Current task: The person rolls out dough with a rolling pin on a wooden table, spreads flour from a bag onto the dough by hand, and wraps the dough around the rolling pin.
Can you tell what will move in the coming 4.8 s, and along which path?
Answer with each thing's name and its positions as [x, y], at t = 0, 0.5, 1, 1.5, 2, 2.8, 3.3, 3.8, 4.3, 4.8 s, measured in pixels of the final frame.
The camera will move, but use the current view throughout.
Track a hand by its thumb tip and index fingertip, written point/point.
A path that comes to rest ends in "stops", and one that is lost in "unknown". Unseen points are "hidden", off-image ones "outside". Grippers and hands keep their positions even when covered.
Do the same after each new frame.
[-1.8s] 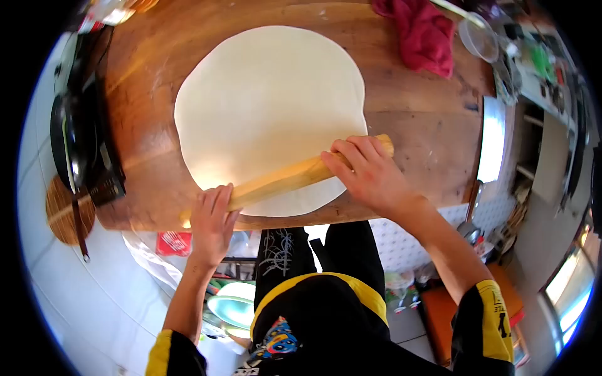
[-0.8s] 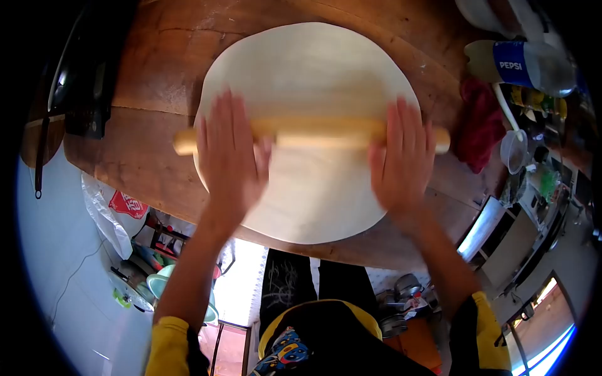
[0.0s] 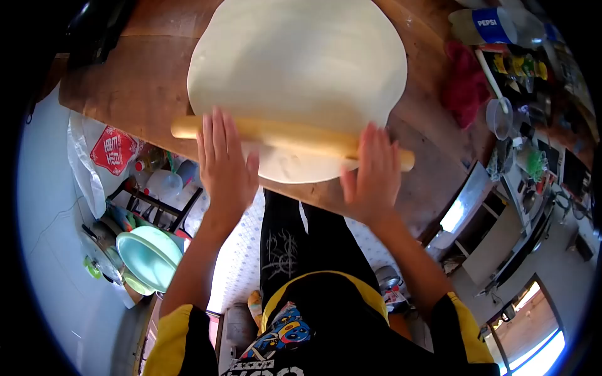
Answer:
wooden rolling pin: [293, 138] [289, 171] [368, 164] [427, 149] [432, 160] stops
left hand: [254, 149]/[228, 114] [234, 181]/[241, 155] [238, 177]/[216, 145] [221, 122]/[217, 125] [186, 163]/[192, 158] [109, 46]/[113, 52] [104, 108]/[114, 106] [76, 172]/[74, 169] [124, 135]/[128, 137] [145, 123]/[147, 126]
right hand: [343, 168]/[364, 133] [322, 213]/[325, 184] [385, 218]/[403, 205] [410, 204]/[428, 199] [287, 142]/[283, 140] [159, 131]/[165, 136] [110, 131]/[122, 140] [75, 127]/[71, 122] [81, 121]/[80, 117] [84, 125]/[88, 116]

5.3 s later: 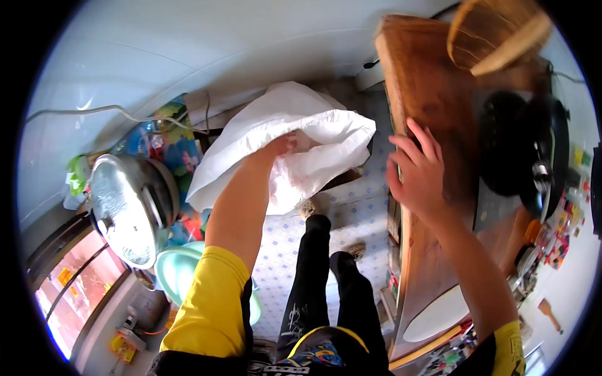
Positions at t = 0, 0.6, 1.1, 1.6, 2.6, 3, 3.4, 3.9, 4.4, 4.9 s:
left hand: [281, 120]/[285, 126] [453, 257]/[452, 274] [453, 314]/[462, 311] [436, 312]/[454, 305] [449, 321]/[464, 312] [449, 317]/[459, 305] [451, 305]/[452, 287] [455, 273]/[465, 262] [449, 275]/[465, 263] [448, 274]/[464, 262]
right hand: [394, 159]/[396, 156] [415, 338]/[415, 334] [424, 339]/[426, 339] [425, 339]/[427, 339] [425, 340]/[427, 340] [451, 313]/[464, 307] [451, 314]/[459, 310] [466, 303]/[474, 301] [461, 300]/[462, 307] [485, 280]/[492, 279]

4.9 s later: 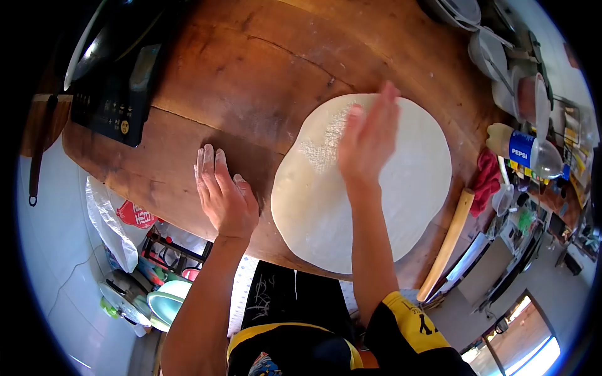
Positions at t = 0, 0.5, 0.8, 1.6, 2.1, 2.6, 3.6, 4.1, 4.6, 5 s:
left hand: [235, 180]/[220, 150] [231, 180]/[220, 150] [229, 181]/[219, 151] [223, 180]/[212, 163] [222, 182]/[212, 164] [253, 201]/[245, 177] [441, 166]/[422, 151] [450, 172]/[431, 165] [403, 134]/[389, 109] [433, 224]/[452, 204]
right hand: [349, 106]/[386, 85] [291, 168]/[297, 111] [300, 179]/[301, 121] [318, 277]/[285, 264] [361, 286]/[333, 276] [428, 204]/[428, 187] [437, 235]/[438, 228] stops

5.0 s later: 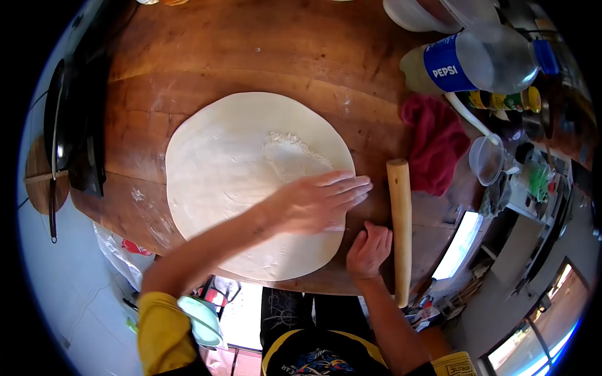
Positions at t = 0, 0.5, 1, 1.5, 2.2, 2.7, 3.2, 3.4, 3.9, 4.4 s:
left hand: [344, 219]/[364, 188] [267, 152]/[263, 109] [304, 125]/[295, 87] [345, 202]/[374, 175] [309, 225]/[342, 206] [209, 277]/[202, 252] [214, 298]/[203, 276] [217, 291]/[205, 276] [230, 296]/[225, 270] [233, 291]/[229, 264]
right hand: [363, 229]/[367, 220] [361, 229]/[366, 222] [361, 229]/[367, 220] [366, 228]/[370, 222] [377, 221]/[372, 216] [271, 268]/[267, 240] [236, 285]/[235, 249] [249, 266]/[246, 234] [236, 288]/[222, 257] [230, 289]/[218, 253]

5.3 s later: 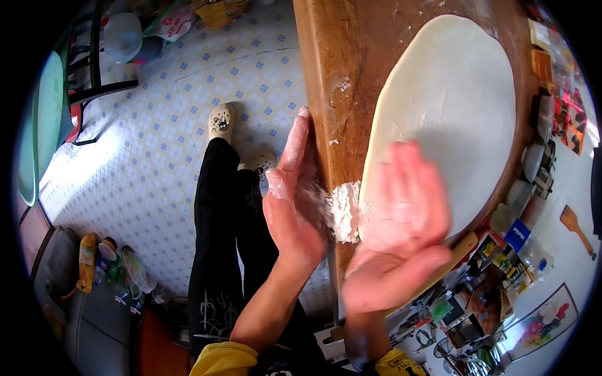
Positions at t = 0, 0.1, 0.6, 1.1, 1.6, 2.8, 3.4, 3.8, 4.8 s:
left hand: [261, 168]/[302, 119] [258, 167]/[302, 118] [271, 163]/[308, 122] [269, 159]/[311, 122] [265, 160]/[308, 121] [262, 170]/[323, 119] [241, 153]/[268, 128] unknown
right hand: [454, 251]/[419, 144] [435, 259]/[419, 152] [353, 285]/[364, 183] [329, 294]/[356, 256] [308, 276]/[357, 237] [314, 215]/[368, 159] [292, 266]/[330, 227] [472, 340]/[460, 326] unknown

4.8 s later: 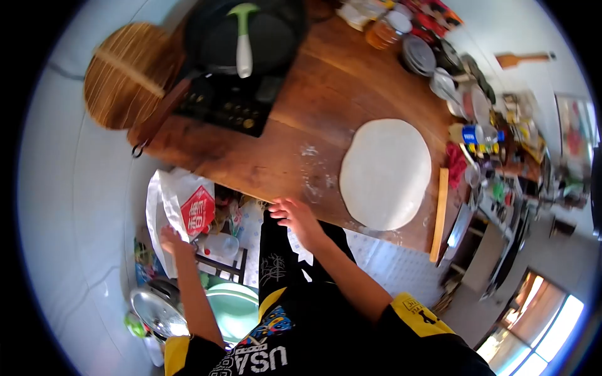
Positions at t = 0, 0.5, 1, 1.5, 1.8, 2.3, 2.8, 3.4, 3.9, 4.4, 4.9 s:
round dough sheet: [386, 174] [386, 174] [386, 171] [385, 173] [386, 174] [407, 169] [466, 131] [381, 168] stops
left hand: [163, 227]/[167, 221] [387, 186]/[393, 168] [410, 189]/[417, 173] [381, 129]/[375, 123] [374, 136]/[361, 137] [400, 158]/[393, 156] [464, 136]/[455, 126] [352, 222]/[366, 213] [378, 169]/[386, 153] [396, 181]/[402, 162] [408, 192]/[412, 172]
right hand: [282, 199]/[273, 201] [399, 193]/[408, 178] [420, 153]/[426, 139] [415, 143]/[416, 134] [413, 135]/[405, 129] [444, 150]/[431, 150] [502, 155]/[489, 146] [401, 230]/[399, 218] [412, 166]/[419, 152] [411, 156]/[415, 142] [443, 180]/[423, 172]

